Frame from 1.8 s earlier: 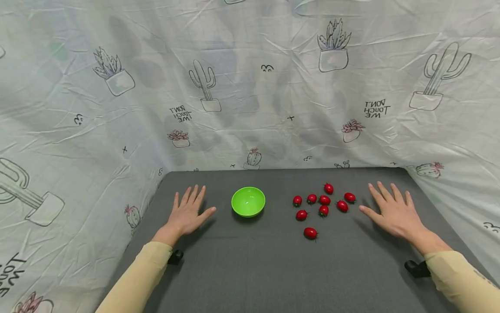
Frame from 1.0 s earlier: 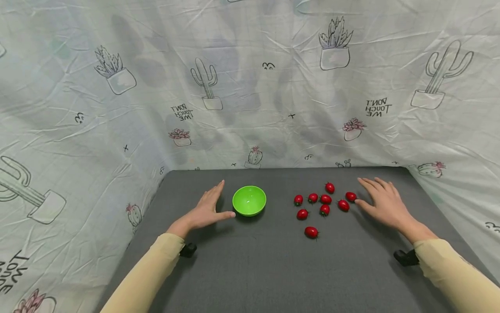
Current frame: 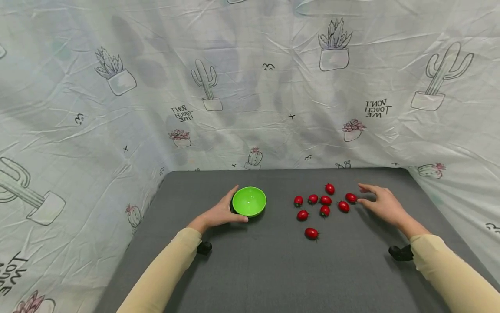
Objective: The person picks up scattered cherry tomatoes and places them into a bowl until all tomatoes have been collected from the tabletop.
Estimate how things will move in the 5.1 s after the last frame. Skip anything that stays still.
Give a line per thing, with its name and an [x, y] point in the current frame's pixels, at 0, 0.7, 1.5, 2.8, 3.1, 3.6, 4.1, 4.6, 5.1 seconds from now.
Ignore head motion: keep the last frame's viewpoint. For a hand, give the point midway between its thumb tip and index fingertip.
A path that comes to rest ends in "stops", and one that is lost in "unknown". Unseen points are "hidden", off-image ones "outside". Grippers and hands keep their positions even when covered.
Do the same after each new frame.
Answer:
red cherry tomato: [352, 198] [352, 198] [352, 198] [351, 197] [351, 196] [351, 187] [331, 180] [302, 178] [275, 180]
right hand: [358, 193] [356, 195] [350, 198] [350, 198] [350, 198] [350, 189] [330, 182] [301, 179] [274, 181]

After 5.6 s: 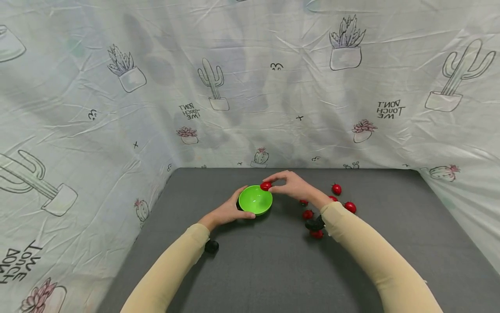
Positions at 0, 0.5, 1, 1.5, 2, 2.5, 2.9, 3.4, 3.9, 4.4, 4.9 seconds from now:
red cherry tomato: [266, 186] [257, 194] [255, 199] [253, 207] stops
right hand: [264, 187] [255, 195] [253, 200] [256, 196] [266, 192] [287, 189] [306, 186] [331, 185] [348, 194] [352, 204] [351, 206]

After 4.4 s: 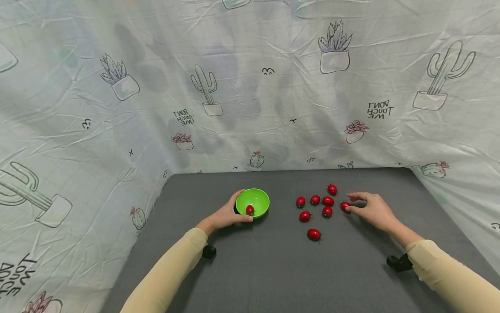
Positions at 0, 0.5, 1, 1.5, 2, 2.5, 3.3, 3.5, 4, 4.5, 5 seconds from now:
red cherry tomato: [345, 207] [345, 206] [345, 206] [345, 205] [345, 204] [336, 192] [302, 180] [294, 180] [280, 180] [267, 182] [260, 188]
right hand: [347, 203] [346, 206] [345, 206] [346, 207] [346, 205] [336, 193] [301, 181] [293, 180] [278, 180] [265, 182] [258, 188]

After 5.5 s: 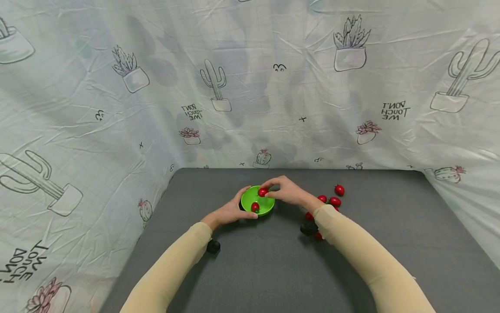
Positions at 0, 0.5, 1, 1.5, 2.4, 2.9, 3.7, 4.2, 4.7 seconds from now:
red cherry tomato: [263, 192] [262, 195] [262, 204] stops
right hand: [260, 192] [260, 195] [262, 192] [270, 190] [314, 186] [332, 183] [344, 189] stops

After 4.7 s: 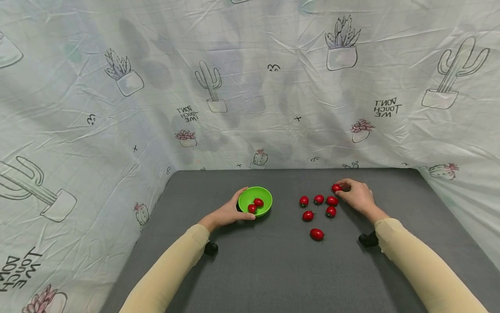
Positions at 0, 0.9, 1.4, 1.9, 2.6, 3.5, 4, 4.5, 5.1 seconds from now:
red cherry tomato: [337, 188] [334, 180] [320, 178] [300, 176] [277, 181] [264, 196] [261, 207] stops
right hand: [337, 189] [334, 180] [319, 178] [299, 177] [274, 181] [261, 197] [261, 199] [268, 193] [294, 184]

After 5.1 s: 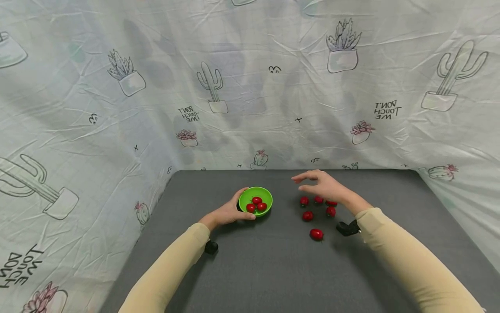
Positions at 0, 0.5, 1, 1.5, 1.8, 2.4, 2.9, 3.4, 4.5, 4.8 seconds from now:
red cherry tomato: [332, 203] [332, 203] [332, 203] [332, 203] [332, 203] [332, 203] [332, 202] [332, 202] [329, 193] [322, 189]
right hand: [294, 185] [312, 187] [326, 191] [332, 195] [333, 198] [332, 202] [331, 202] [331, 202] [329, 193] [321, 188]

